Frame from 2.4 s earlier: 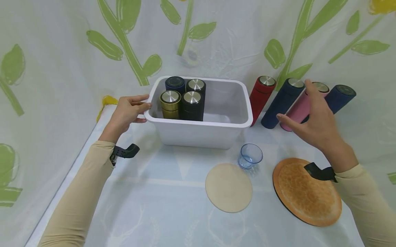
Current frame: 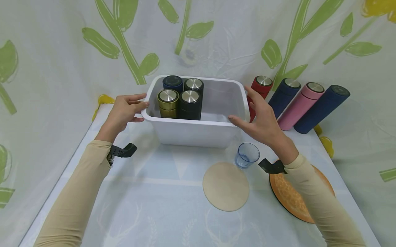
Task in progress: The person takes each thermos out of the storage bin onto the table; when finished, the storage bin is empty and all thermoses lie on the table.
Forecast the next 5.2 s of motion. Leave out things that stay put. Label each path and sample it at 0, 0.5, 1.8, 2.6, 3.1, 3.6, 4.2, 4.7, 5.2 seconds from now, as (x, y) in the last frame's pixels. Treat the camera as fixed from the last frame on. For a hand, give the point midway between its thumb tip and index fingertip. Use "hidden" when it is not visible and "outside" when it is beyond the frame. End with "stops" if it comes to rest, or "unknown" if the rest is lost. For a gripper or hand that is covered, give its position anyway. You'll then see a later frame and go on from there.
black thermos with silver cap: (189, 106) (189, 106) (189, 106) (191, 108) (193, 109) (191, 109) (197, 105) (205, 101) (220, 97)
right hand: (236, 102) (225, 105) (194, 104) (190, 102) (190, 105) (187, 107) (193, 99) (204, 92) (222, 84)

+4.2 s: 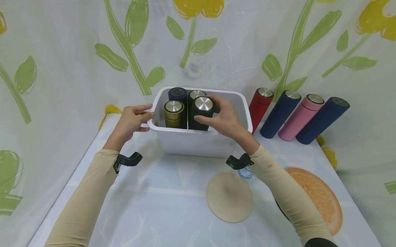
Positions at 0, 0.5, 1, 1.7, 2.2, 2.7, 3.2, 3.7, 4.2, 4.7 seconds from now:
black thermos with silver cap: (201, 115) (208, 111) (223, 107) (250, 100) (276, 98) (290, 102) (279, 115) (268, 127) (259, 133) (258, 130)
right hand: (198, 109) (208, 102) (226, 95) (265, 87) (294, 90) (306, 95) (291, 105) (275, 115) (266, 117) (265, 113)

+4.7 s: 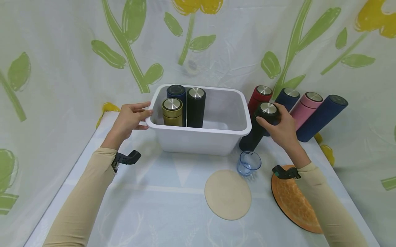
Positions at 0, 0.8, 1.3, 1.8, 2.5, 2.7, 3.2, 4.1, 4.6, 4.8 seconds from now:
right hand: (264, 110) (270, 109) (271, 106) (266, 101) (241, 99) (235, 97) (221, 95) (204, 91) (197, 91) (195, 92)

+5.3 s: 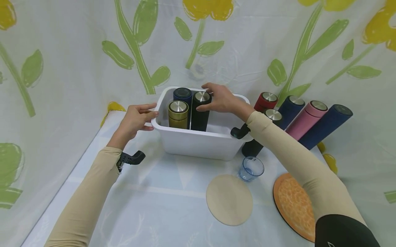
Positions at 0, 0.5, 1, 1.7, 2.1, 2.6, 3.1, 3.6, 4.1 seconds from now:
black thermos with silver cap: (200, 112) (200, 112) (200, 111) (213, 104) (225, 99) (239, 99) (262, 111) (285, 119) (303, 128)
right hand: (199, 98) (196, 102) (197, 104) (213, 94) (228, 92) (245, 95) (274, 110) (298, 120) (322, 131)

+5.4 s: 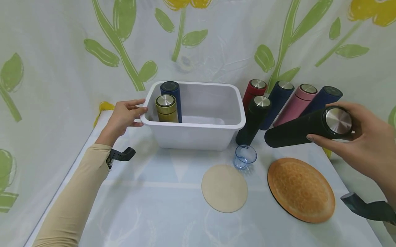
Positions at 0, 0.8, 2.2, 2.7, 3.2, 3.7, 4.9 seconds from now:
black thermos with silver cap: (308, 128) (287, 123) (276, 119) (270, 122) stops
right hand: (320, 123) (297, 118) (288, 109) (294, 104) (296, 98) (289, 98) (253, 103)

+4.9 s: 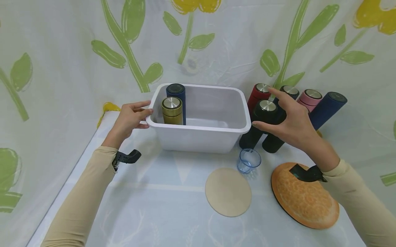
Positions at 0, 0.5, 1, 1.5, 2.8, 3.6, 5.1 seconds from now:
right hand: (260, 107) (245, 111) (231, 114) (219, 117) (193, 115) (179, 110) (166, 109)

